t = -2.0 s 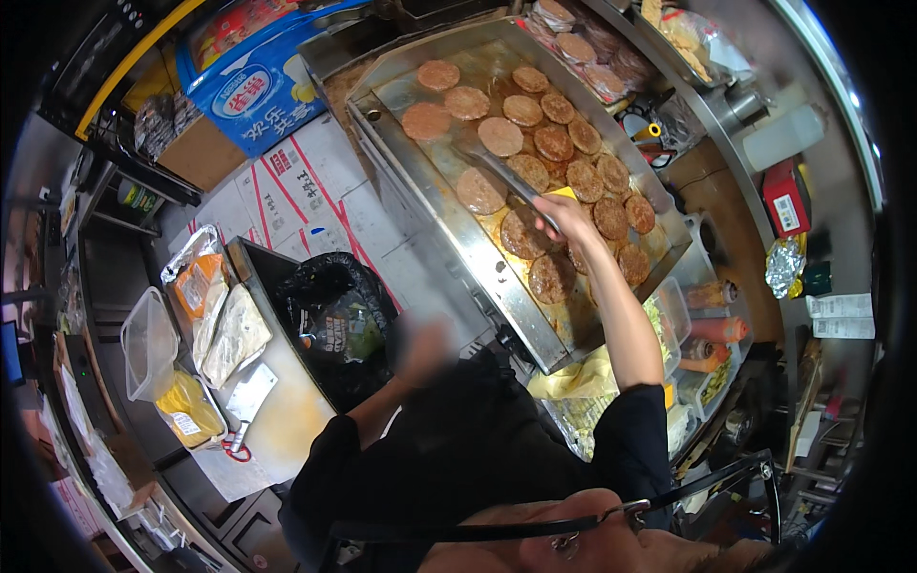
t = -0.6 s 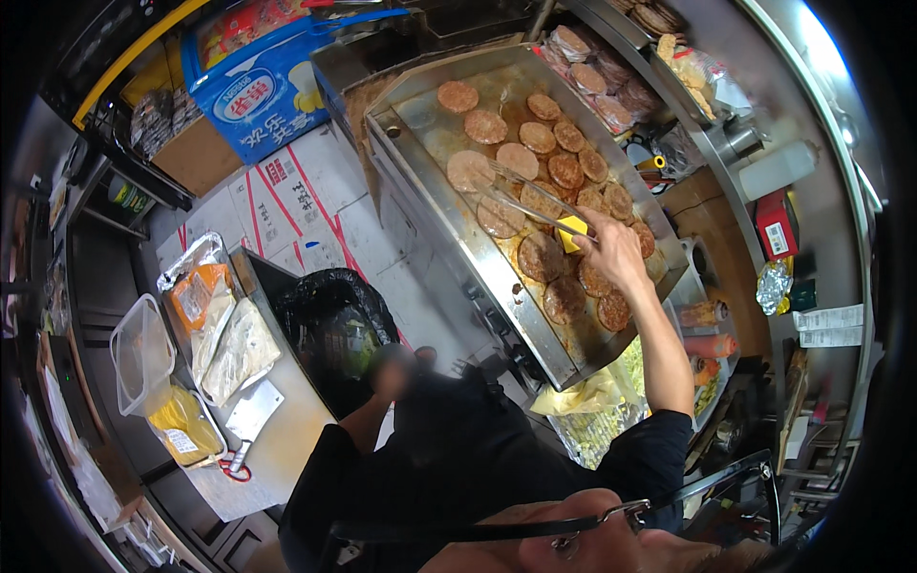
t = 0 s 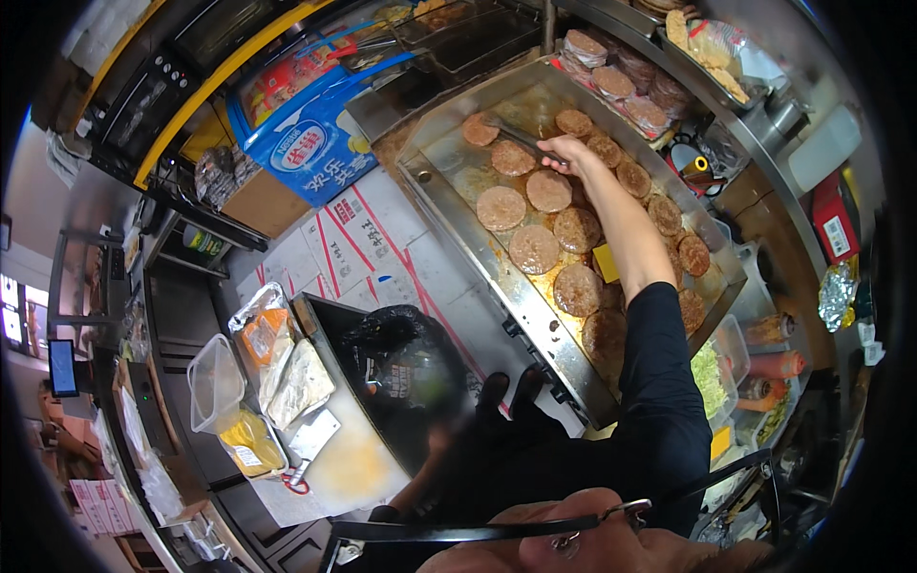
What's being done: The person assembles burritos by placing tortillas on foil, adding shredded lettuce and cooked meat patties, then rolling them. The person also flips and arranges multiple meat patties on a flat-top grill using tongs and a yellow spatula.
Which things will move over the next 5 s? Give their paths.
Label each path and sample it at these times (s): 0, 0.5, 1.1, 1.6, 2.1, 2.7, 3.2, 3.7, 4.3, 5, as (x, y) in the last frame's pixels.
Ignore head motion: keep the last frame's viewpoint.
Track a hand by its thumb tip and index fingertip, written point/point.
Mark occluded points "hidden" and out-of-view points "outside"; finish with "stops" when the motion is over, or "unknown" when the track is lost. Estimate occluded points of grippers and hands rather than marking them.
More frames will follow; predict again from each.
metal tongs: (519, 139) (566, 130) (560, 156) (567, 352) (606, 363) (620, 371) (616, 371) (611, 366) (613, 364) (586, 351)
lightly cooked meat patty: (480, 129) (547, 116) (539, 130) stops
left hand: (452, 423)/(447, 418) (454, 418)/(452, 417) (458, 400)/(456, 402) (458, 397)/(456, 398) (457, 382)/(459, 380) (468, 387)/(462, 388) (471, 384)/(468, 381) (466, 393)/(462, 393) (462, 408)/(461, 412) (478, 372)/(478, 368)
right hand: (538, 143)/(540, 150) (603, 156)/(600, 139) (593, 191)/(604, 170) (576, 408)/(581, 390) (609, 402)/(590, 393) (595, 407)/(585, 386) (582, 410)/(577, 395) (571, 401)/(565, 386) (555, 407)/(555, 394) (556, 421)/(564, 400)

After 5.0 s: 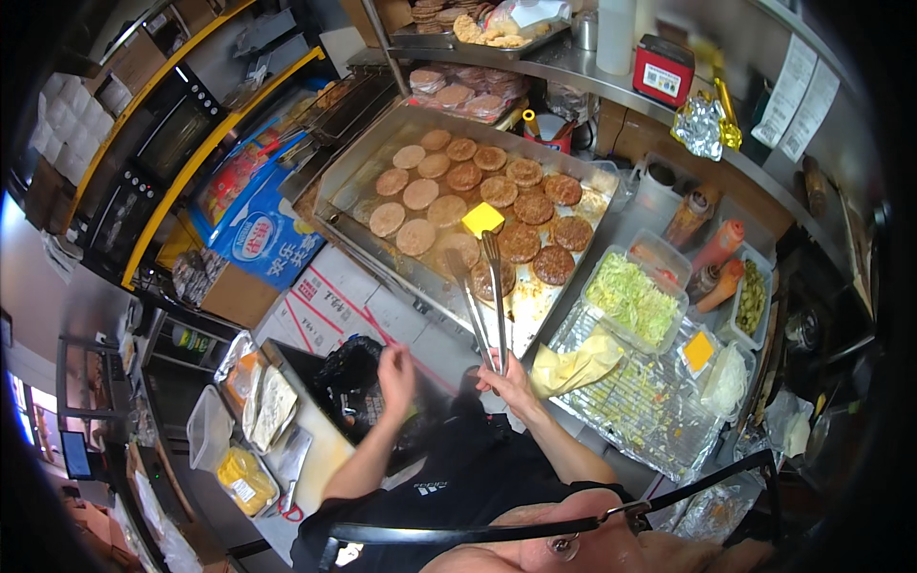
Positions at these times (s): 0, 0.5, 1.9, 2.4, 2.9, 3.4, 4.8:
metal tongs: (484, 301) (505, 246) (512, 261) (510, 261) (505, 256) (466, 214) (473, 244)
raw pink meat patty: hidden hidden (400, 132) (420, 137) (406, 138) stops
clear plastic patty liner: hidden hidden (401, 134) (420, 139) (403, 144) (375, 117) hidden
left hand: (406, 352)/(406, 350) (447, 129)/(452, 131) (394, 123)/(398, 123) (413, 129)/(415, 132) (392, 131)/(394, 132) (362, 112)/(364, 114) (376, 407)/(382, 408)
right hand: (480, 372)/(486, 354) (477, 305)/(494, 295) (477, 314)/(494, 306) (475, 315)/(493, 303) (475, 307)/(493, 299) (470, 260)/(486, 249) (513, 283)/(521, 249)

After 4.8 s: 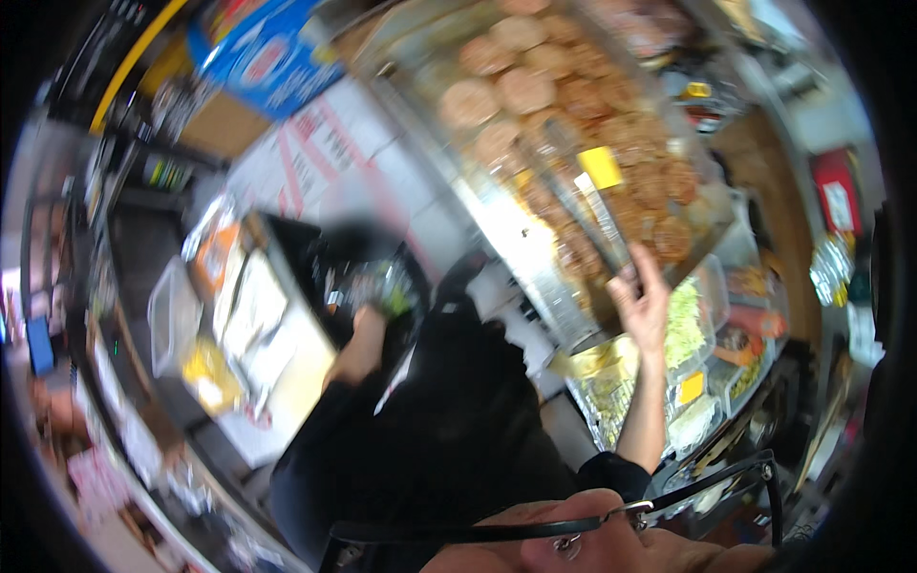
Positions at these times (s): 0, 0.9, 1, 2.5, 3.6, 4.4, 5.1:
metal tongs: (580, 201) (624, 258) (624, 257) (604, 237) (545, 105) (561, 97) (494, 42)
raw pink meat patty: hidden (640, 32) (640, 32) (473, 22) (477, 14) stops
clear plastic patty liner: hidden (635, 32) (636, 31) (472, 21) (465, 9) (469, 14) outside
left hand: (363, 297)/(368, 298) (624, 34)/(627, 28) (624, 34)/(629, 29) outside outside (472, 18)/(473, 19) (413, 5)/(410, 4)
right hand: (610, 280)/(633, 242) (593, 324)/(619, 314) (593, 321)/(618, 312) (579, 301)/(611, 286) (573, 160)/(587, 136) (580, 139)/(592, 119) (533, 71)/(531, 55)

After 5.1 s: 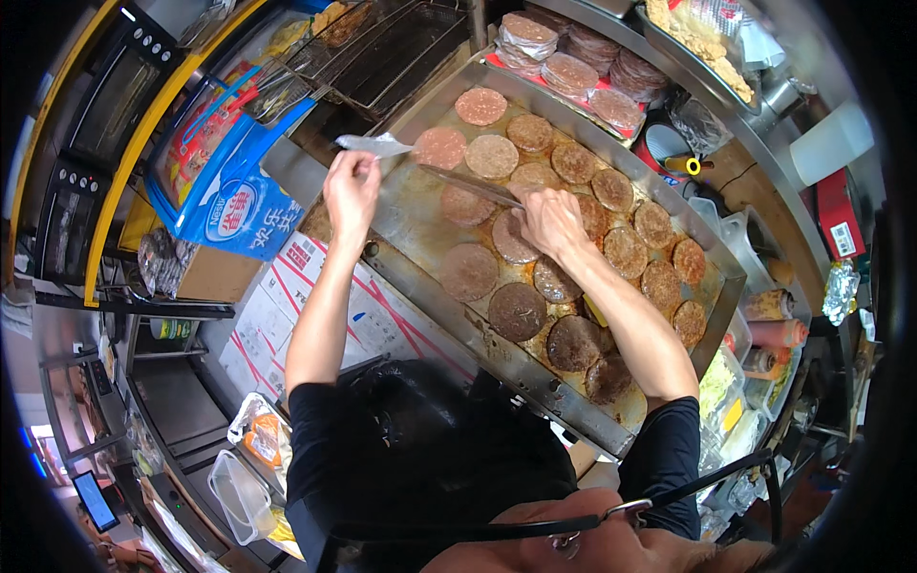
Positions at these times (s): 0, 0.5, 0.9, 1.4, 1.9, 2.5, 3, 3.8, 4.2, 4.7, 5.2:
metal tongs: (476, 186) (497, 186) (569, 172) (559, 175) (555, 265) (639, 376) (630, 360) (610, 338) (611, 336) (582, 334) (591, 352)
raw pink meat patty: (527, 29) (527, 29) (527, 29) (527, 29) (527, 29) (527, 29) (527, 29) (521, 30) (510, 19) (397, 197) (407, 186)
clear plastic patty liner: (372, 145) (375, 231) (388, 252) (371, 251) (367, 376) hidden hidden hidden hidden hidden hidden
clear plastic patty liner: hidden hidden hidden hidden hidden hidden (518, 33) (513, 36) (504, 21) (392, 197) (404, 187)
left hand: (378, 166)/(373, 164) (364, 253)/(360, 253) (379, 271)/(374, 270) (366, 277)/(360, 275) (378, 387)/(382, 387) (444, 277)/(441, 268) (499, 54)/(502, 56) (495, 41)/(497, 46) (482, 10)/(485, 13) (378, 168)/(383, 171) (389, 164)/(392, 168)
right hand: (525, 212)/(518, 190) (543, 217)/(539, 195) (601, 196)/(604, 201) (598, 212)/(606, 187) (616, 324)/(623, 280) (647, 440)/(665, 409) (626, 433)/(646, 406) (606, 411)/(630, 384) (611, 407)/(636, 378) (599, 409)/(618, 373) (596, 423)/(619, 389)

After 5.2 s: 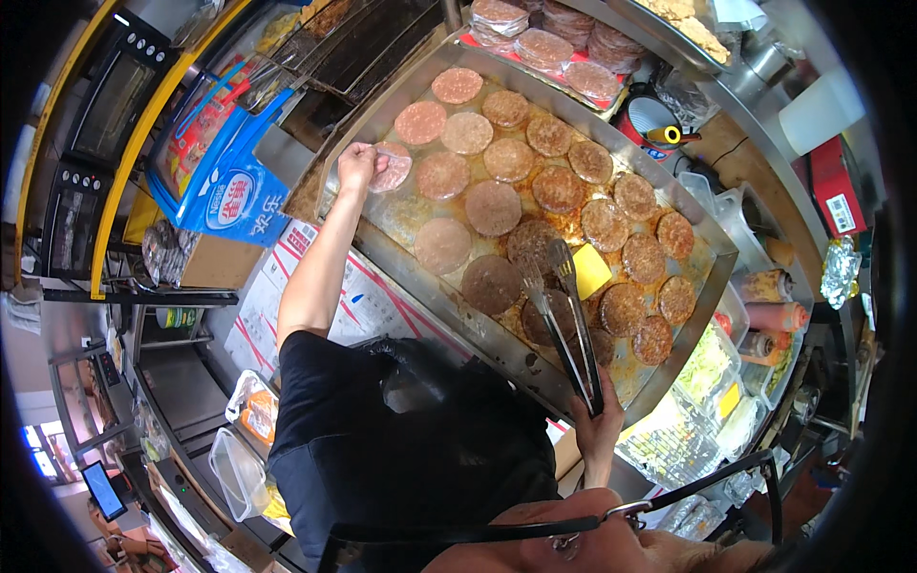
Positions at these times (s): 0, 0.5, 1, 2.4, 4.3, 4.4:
metal tongs: (569, 327) (558, 329) (557, 334) (554, 348) (642, 377) (642, 389)
clear plastic patty liner: (384, 168) (385, 169) (383, 172) (362, 202) hidden hidden
left hand: (371, 147)/(374, 150) (363, 152)/(368, 155) (357, 146)/(361, 151) (329, 203)/(322, 201) (449, 388)/(452, 390) (455, 386)/(458, 385)
right hand: (575, 401)/(598, 366) (571, 404)/(594, 365) (572, 401)/(594, 366) (568, 417)/(591, 384) (617, 445)/(621, 429) (627, 438)/(617, 423)

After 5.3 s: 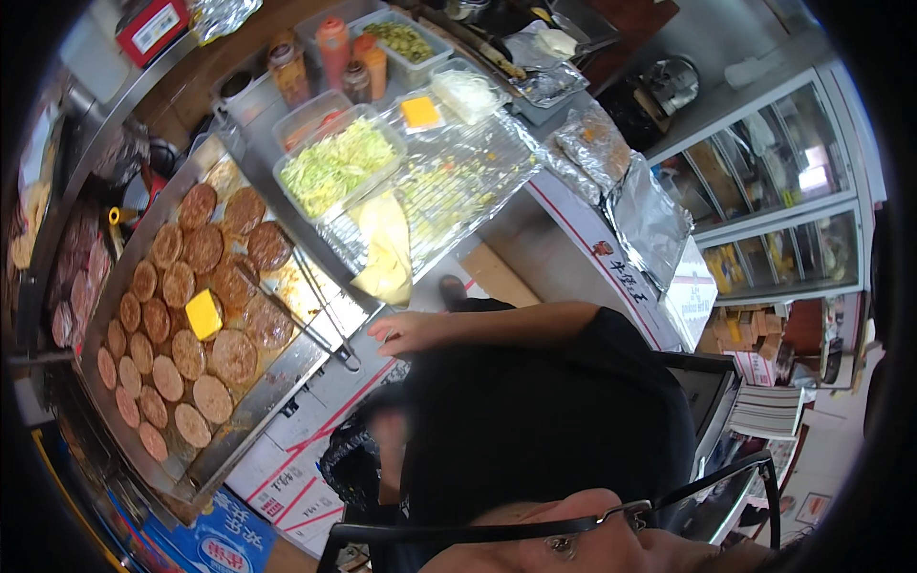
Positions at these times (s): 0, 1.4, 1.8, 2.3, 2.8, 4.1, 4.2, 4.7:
clear plastic bag of buns: (590, 150) (616, 137) (602, 143) (600, 137) (594, 140) stops
dark round bun half: hidden hidden hidden hidden (591, 149) (443, 218) (445, 222) (440, 212)
dark round bun half: hidden hidden hidden hidden (590, 145) (438, 190) (441, 183) (454, 166)
left hand: (382, 409)/(385, 408) (564, 142)/(564, 141) (552, 137)/(545, 137) (550, 149)/(546, 131) (560, 151)/(547, 125) (444, 207)/(434, 204) (447, 215)/(431, 212) (443, 220)/(416, 207)
right hand: (381, 353)/(373, 337) (591, 173)/(592, 168) (602, 197)/(602, 191) (570, 157)/(571, 140) (586, 148)/(591, 144) (444, 195)/(434, 182) (445, 179)/(438, 172) (459, 165)/(461, 152)

